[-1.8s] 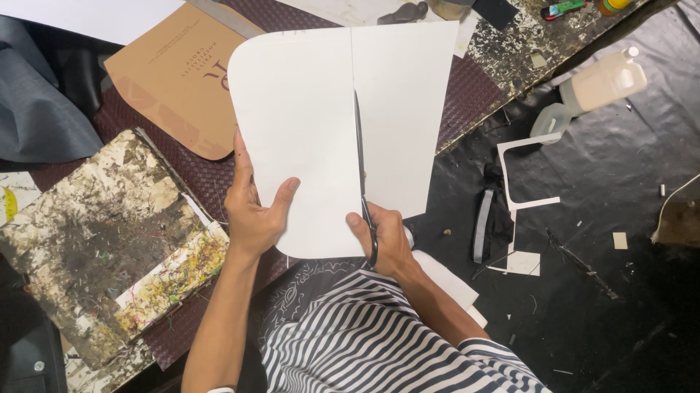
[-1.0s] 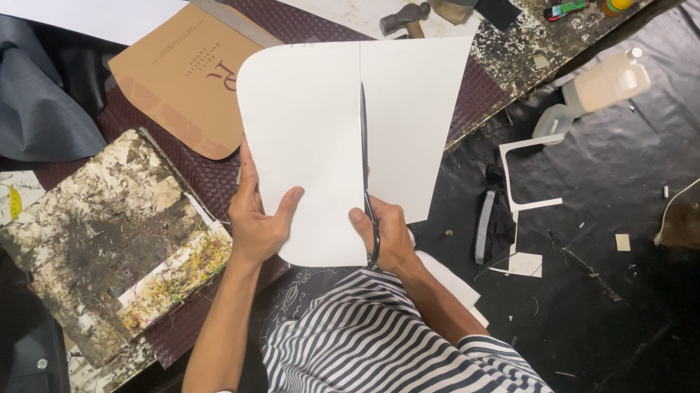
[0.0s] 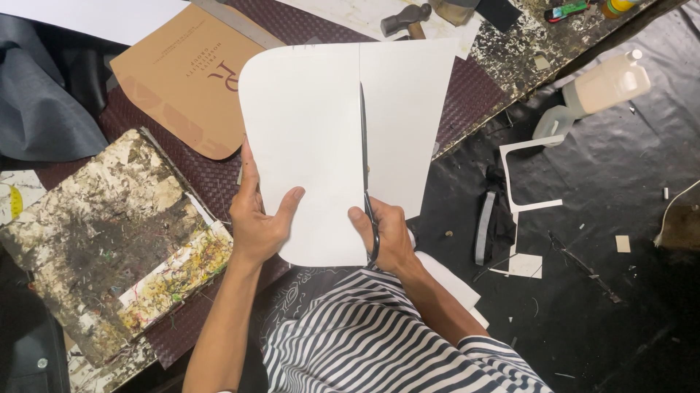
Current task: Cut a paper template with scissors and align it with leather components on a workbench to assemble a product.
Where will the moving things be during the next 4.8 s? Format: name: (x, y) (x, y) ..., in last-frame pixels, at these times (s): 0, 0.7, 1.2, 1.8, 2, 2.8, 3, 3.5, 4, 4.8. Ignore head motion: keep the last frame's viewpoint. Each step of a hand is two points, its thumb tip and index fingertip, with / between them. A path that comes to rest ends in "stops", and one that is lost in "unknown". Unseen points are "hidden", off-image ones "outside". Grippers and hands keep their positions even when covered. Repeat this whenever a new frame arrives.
white paper template with rounded corners: (305, 154) (313, 163) (314, 162) (314, 169) (313, 168) (306, 161) (299, 145) (238, 158) (186, 213) (250, 186)
rectangular white paper offcut: (402, 129) (415, 135) (411, 133) (415, 134) (410, 132) (393, 119) (387, 103) (386, 143) stops
black-handled scissors: (366, 179) (371, 169) (371, 169) (373, 155) (371, 154) (365, 146) (358, 127) (364, 119) (329, 143) (325, 163)
left hand: (295, 189)/(243, 137) (300, 194)/(250, 142) (299, 194)/(250, 143) (300, 202)/(252, 148) (299, 200)/(250, 147) (293, 193)/(242, 140) (287, 179)/(236, 126) (236, 192)/(169, 149) (193, 248)/(117, 233) (142, 322)/(146, 276)
right hand: (353, 207)/(357, 232) (354, 200)/(361, 226) (356, 199)/(362, 228) (356, 186)/(361, 214) (355, 186)/(361, 214) (349, 178)/(357, 207) (342, 161)/(352, 191) (348, 153)/(362, 168) (336, 177)/(354, 171) (272, 179)/(281, 165)

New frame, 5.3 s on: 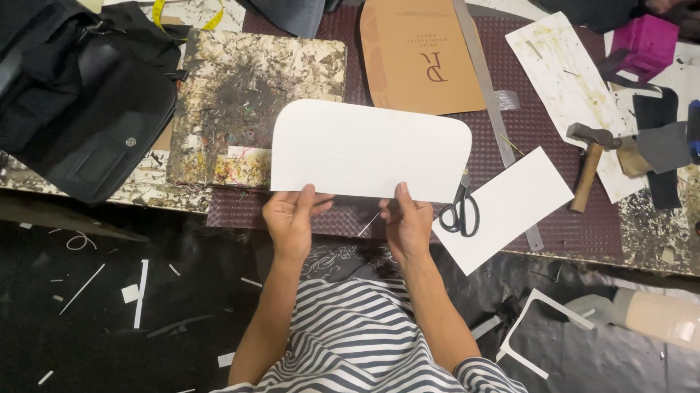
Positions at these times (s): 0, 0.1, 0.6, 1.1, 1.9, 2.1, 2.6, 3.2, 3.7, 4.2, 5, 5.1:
white paper template with rounded corners: (370, 150) (368, 148) (363, 133) (355, 136) (322, 169) (327, 195) (311, 207) (323, 203) (285, 138) stops
left hand: (312, 189)/(313, 182) (306, 185)/(307, 176) (268, 179)/(278, 171) (255, 178)/(260, 176) (331, 211)/(320, 190) (338, 230)/(324, 193) (326, 219)/(309, 194) (250, 221)/(244, 217) (192, 212)/(183, 214) (278, 198)/(285, 217) (294, 193)/(292, 205) (297, 193)/(294, 207)
right hand: (398, 189)/(397, 194) (395, 188)/(396, 190) (447, 170)/(441, 169) (449, 177)/(444, 181) (420, 191)/(449, 159) (383, 213)/(385, 195) (338, 251)/(343, 246) (387, 197)/(396, 189) (390, 154)/(406, 136) (397, 174)/(408, 163) (395, 162)/(407, 154) (395, 159)/(406, 151)

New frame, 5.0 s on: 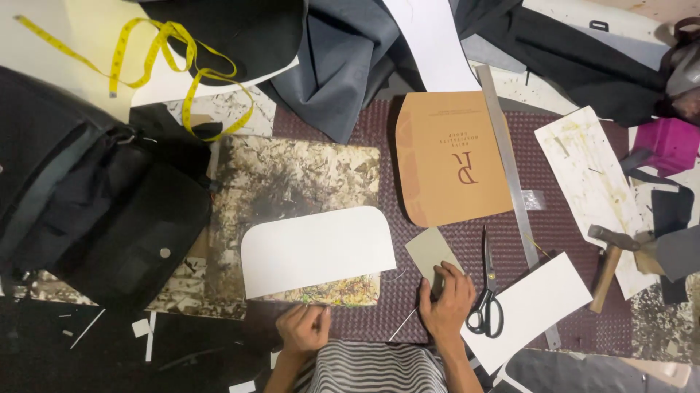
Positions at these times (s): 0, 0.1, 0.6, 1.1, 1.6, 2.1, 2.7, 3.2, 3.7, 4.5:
white paper template with rounded corners: (317, 251) (317, 251) (317, 251) (317, 251) (317, 251) (317, 251) (472, 215) (485, 218) (475, 211) (491, 212)
black rounded leather panel: (235, 38) (235, 38) (235, 38) (235, 38) (228, 22) outside (304, 203) (310, 215) outside (280, 79)
left hand: (327, 310)/(324, 317) (331, 311)/(327, 320) (257, 63)/(257, 58) outside/(226, 2) (278, 30)/(274, 16) outside (335, 279)/(361, 267) (328, 297)/(333, 285) outside outside
right hand: (426, 279)/(437, 270) (426, 276)/(437, 268) (437, 271)/(441, 265) (452, 265)/(451, 267) (456, 257)/(456, 266) (364, 243)/(391, 228) (510, 259)/(520, 260) (536, 262)/(547, 262) (524, 257)/(526, 265) (537, 260)/(533, 275)

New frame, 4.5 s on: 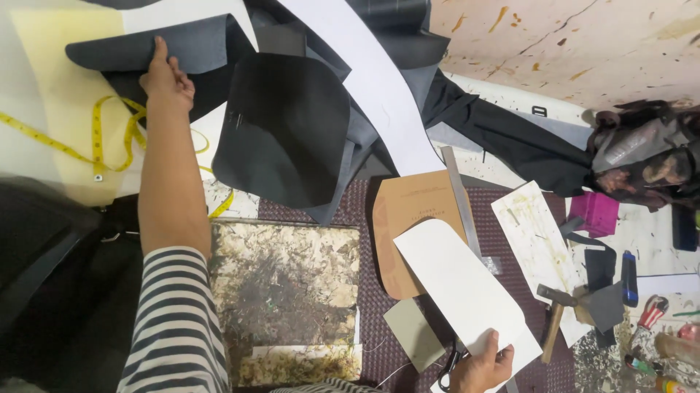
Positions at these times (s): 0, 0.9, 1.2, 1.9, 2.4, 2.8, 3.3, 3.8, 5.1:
white paper template with rounded corners: (459, 287) (443, 283) (458, 296) (462, 304) (376, 270) (294, 287) stops
gray-backed rounded leather panel: (164, 63) (130, 7) (188, 202) (297, 296) (293, 320) stops
left hand: (161, 38)/(158, 59) outside (94, 172)/(78, 47) (233, 304)/(229, 279) (250, 365)/(219, 344) (223, 340)/(202, 330) (228, 314)/(212, 307) stops
right hand: (498, 334)/(495, 347) (482, 328)/(480, 338) (499, 340)/(503, 369) (506, 351)/(515, 344) (440, 321)/(450, 305) (351, 289)/(361, 284) (349, 287)/(360, 277) (348, 282)/(360, 275) (353, 292)/(363, 292)

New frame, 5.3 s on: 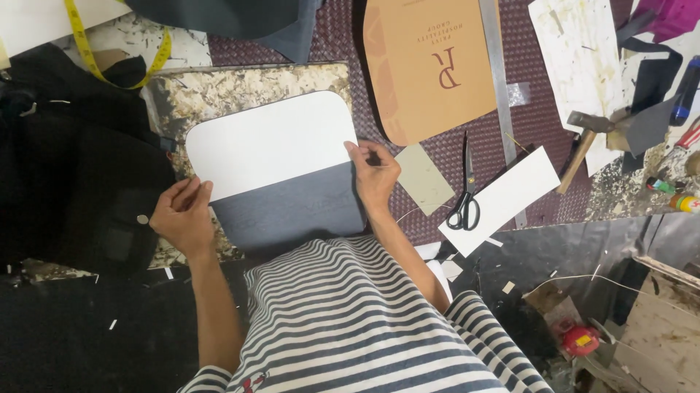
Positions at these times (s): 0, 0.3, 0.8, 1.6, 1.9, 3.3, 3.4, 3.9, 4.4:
left hand: (214, 181)/(190, 180) (212, 180)/(189, 179) (214, 178)/(190, 179) (215, 178)/(191, 177) (217, 176)/(192, 175) (207, 178)/(187, 174) (203, 179)/(179, 173) (234, 164)/(223, 137) (249, 161)/(224, 132)
right hand: (345, 144)/(356, 141) (347, 138)/(353, 120) (313, 142)/(315, 113) (313, 142)/(316, 111) (307, 153)/(308, 122) (293, 162)/(298, 127) stops

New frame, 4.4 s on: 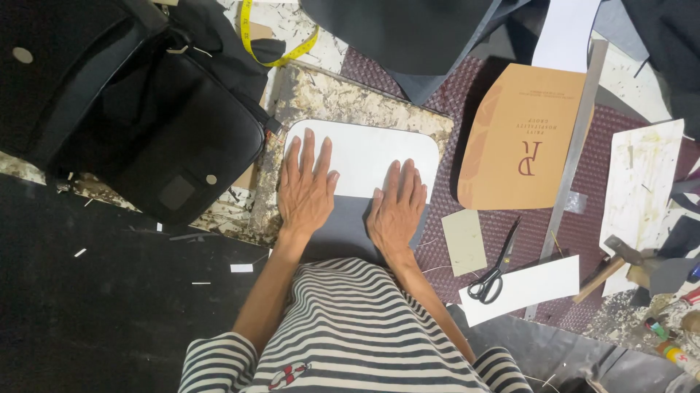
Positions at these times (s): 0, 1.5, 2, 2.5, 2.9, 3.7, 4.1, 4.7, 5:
left hand: (337, 173)/(329, 140) (350, 175)/(324, 139) (347, 173)/(323, 138) (351, 175)/(324, 139) (357, 174)/(332, 138) (349, 173)/(326, 140) (349, 174)/(324, 139) (345, 179)/(348, 144) (305, 178)/(337, 142)
right hand: (380, 192)/(396, 162) (377, 192)/(394, 163) (377, 191)/(392, 161) (376, 191)/(393, 162) (382, 189)/(400, 161) (377, 191)/(394, 162) (375, 192)/(393, 163) (373, 197)/(389, 159) (394, 192)/(391, 160)

